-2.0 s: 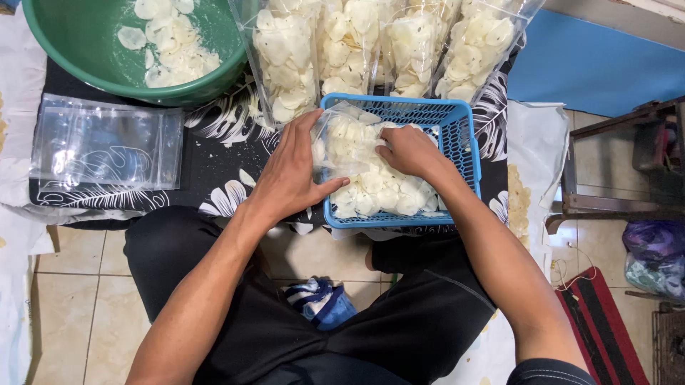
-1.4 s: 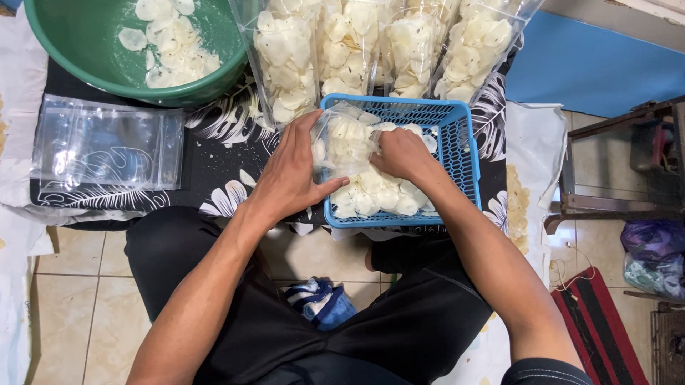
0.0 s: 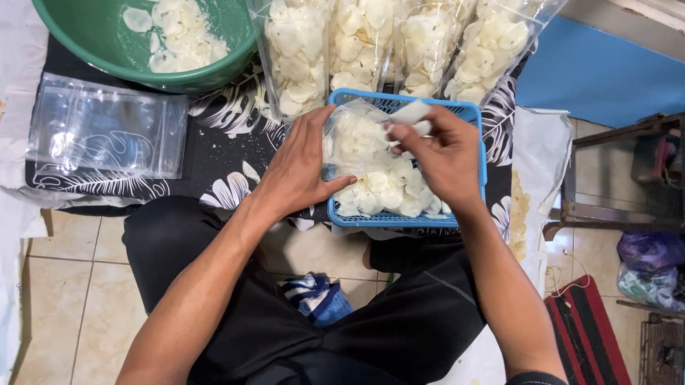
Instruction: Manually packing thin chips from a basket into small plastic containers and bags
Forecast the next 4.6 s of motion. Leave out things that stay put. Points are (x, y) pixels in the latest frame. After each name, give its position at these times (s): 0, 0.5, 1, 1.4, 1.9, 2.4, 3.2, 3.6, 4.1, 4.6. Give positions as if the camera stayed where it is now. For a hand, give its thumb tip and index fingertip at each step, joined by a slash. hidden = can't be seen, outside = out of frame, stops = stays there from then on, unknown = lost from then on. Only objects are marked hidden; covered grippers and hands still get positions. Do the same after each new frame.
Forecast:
thin white chip: (409, 115) (395, 123) hidden hidden hidden hidden hidden hidden hidden hidden
thin white chip: hidden hidden hidden hidden hidden hidden (395, 140) (393, 135) (393, 135) (403, 126)
right hand: (397, 127)/(403, 115) (398, 125)/(388, 97) (396, 125)/(381, 107) (419, 129)/(419, 121) (410, 151)/(403, 140) (402, 152)/(404, 150) (401, 138)/(410, 132) (397, 137)/(400, 129) (405, 131)/(401, 122) (412, 115)/(404, 111)

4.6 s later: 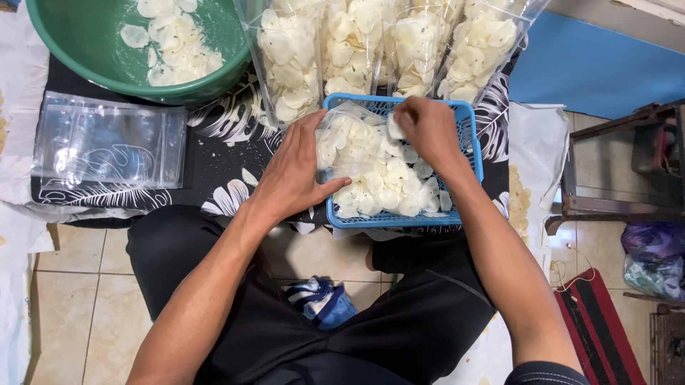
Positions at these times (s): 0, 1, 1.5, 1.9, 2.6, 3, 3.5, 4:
thin white chip: hidden hidden hidden (388, 131) (382, 115) hidden hidden hidden
right hand: (404, 116)/(397, 112) (414, 101)/(392, 107) (387, 148)/(386, 128) (388, 143)/(385, 123) (393, 118)/(383, 113) (385, 129)/(374, 123) (391, 119)/(376, 115) (372, 156)/(369, 134)

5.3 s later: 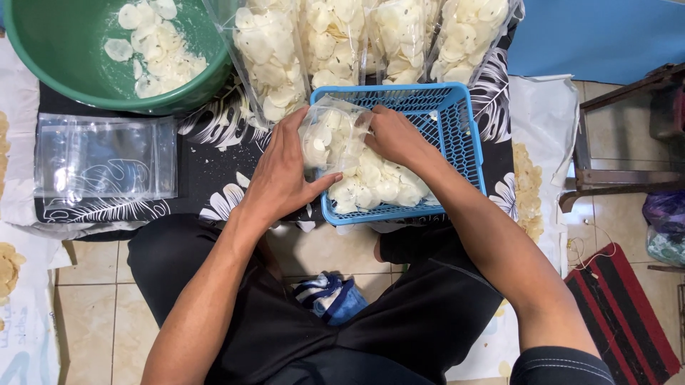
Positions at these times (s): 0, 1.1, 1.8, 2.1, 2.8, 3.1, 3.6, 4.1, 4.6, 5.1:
clear plastic bag of chips: (332, 133) (331, 136) (331, 137) (328, 135) (313, 131) stops
pinch of thin white chips: hidden (394, 88) (352, 126) hidden hidden hidden hidden hidden hidden hidden
left hand: (338, 176)/(307, 109) (337, 179)/(307, 110) (340, 178)/(310, 110) (339, 179)/(309, 112) (331, 164)/(286, 102) (330, 163)/(291, 100) (330, 167)/(294, 104) stops
right hand: (362, 136)/(366, 130) (405, 79)/(401, 51) (366, 121)/(358, 114) (349, 118)/(345, 116) (398, 142)/(395, 125) (355, 202)/(349, 134) (384, 135)/(373, 112) (414, 135)/(413, 120) (385, 139)/(383, 129) (367, 140)/(366, 132)

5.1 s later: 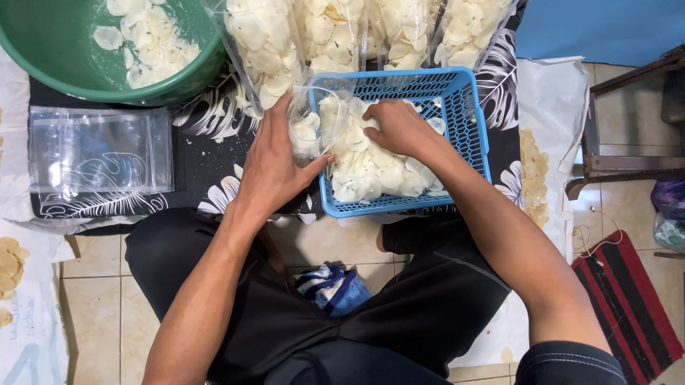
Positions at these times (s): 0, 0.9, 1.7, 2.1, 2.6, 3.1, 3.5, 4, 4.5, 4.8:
thin white chip: hidden hidden hidden hidden (383, 95) (346, 113) (325, 98) hidden hidden hidden
right hand: (368, 130)/(367, 121) (352, 110)/(347, 85) (393, 102)/(389, 89) (384, 127)/(371, 111) (394, 87)/(389, 69) (362, 103)/(355, 94) (355, 96)/(342, 93) (387, 92)/(382, 83) (359, 149)/(354, 119) (380, 120)/(376, 117)

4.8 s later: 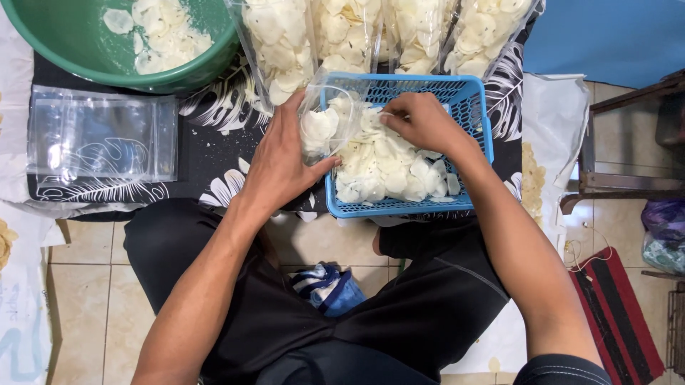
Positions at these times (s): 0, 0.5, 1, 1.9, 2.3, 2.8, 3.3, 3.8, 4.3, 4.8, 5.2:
right hand: (388, 120)/(384, 117) (392, 120)/(388, 103) (374, 133)/(375, 133) (372, 108)/(361, 101) (390, 97)/(377, 96) (362, 149)/(364, 135) (371, 114)/(368, 118) (348, 128)/(354, 125) (389, 70)/(394, 73) (381, 86)/(375, 80) (363, 133)/(366, 123)

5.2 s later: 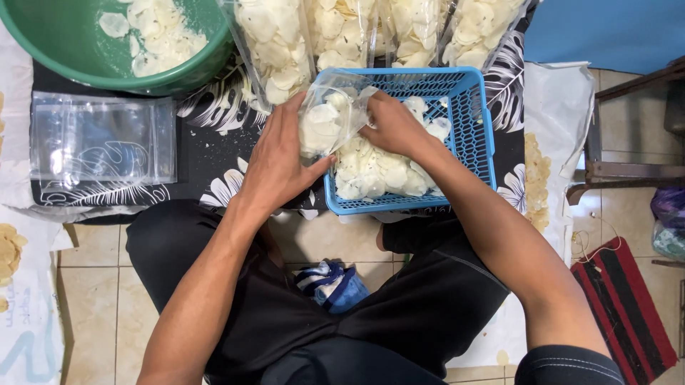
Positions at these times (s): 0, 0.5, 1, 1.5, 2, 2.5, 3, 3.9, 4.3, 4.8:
clear plastic bag of chips: (330, 114) (328, 114) (329, 121) (323, 123) (308, 109) (298, 112) (305, 111) (309, 112) (312, 113) (316, 115)
left hand: (330, 158)/(304, 89) (331, 158)/(304, 90) (329, 162)/(302, 99) (338, 170)/(303, 96) (324, 141)/(285, 84) (316, 150)/(272, 88) (315, 148)/(276, 85) (308, 151)/(283, 91) stops
right hand: (364, 128)/(366, 117) (356, 133)/(360, 121) (390, 61)/(391, 50) (339, 121)/(332, 118) (386, 83)/(372, 74) (398, 167)/(410, 119) (375, 140)/(364, 100) (384, 139)/(375, 122) (393, 102)/(386, 89) (374, 122)/(371, 120)

